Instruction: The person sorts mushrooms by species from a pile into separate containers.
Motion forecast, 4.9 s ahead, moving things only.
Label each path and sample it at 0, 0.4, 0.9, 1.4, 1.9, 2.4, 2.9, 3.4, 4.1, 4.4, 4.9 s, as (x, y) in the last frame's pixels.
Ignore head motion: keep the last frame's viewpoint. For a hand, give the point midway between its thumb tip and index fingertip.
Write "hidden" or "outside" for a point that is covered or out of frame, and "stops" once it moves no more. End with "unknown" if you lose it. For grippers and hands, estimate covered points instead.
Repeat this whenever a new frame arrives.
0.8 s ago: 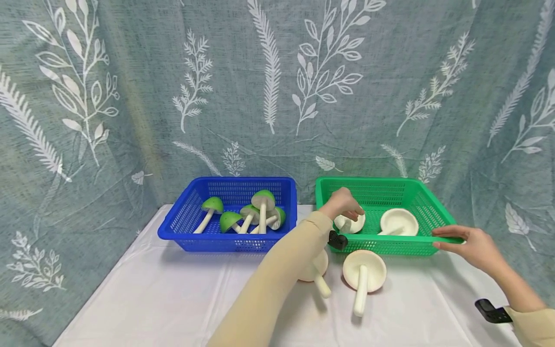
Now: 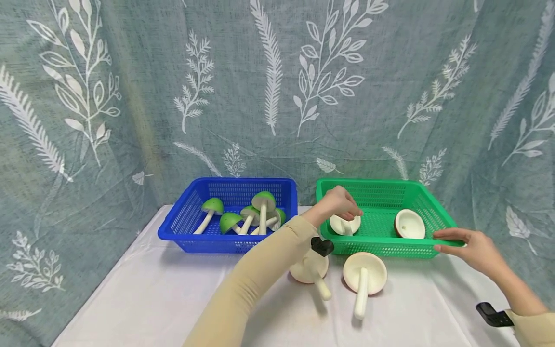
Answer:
red-capped toy mushroom with white stem: (313, 272) (313, 272) (313, 272) (313, 272) (313, 272) (315, 269) (313, 275) (313, 272) (322, 251) (334, 238) (350, 213)
left hand: (347, 212) (334, 210) (313, 236) (298, 261) (299, 268) (304, 272) (303, 276) (301, 274) (311, 254) (322, 240) (338, 216)

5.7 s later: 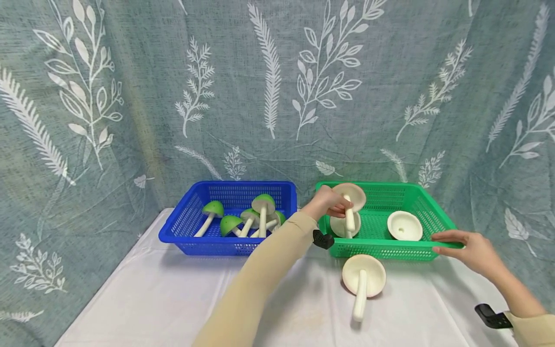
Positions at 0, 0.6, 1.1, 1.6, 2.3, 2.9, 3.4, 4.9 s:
red-capped toy mushroom with white stem: (349, 203) (355, 212) (356, 215) (375, 217) stops
red-capped toy mushroom with thick white stem: (362, 282) (362, 282) (362, 282) (362, 282) (362, 282) (362, 282) (364, 283) (381, 250)
left hand: (335, 202) (339, 210) (337, 212) (341, 213) (348, 255) (348, 284) (350, 289) (367, 256)

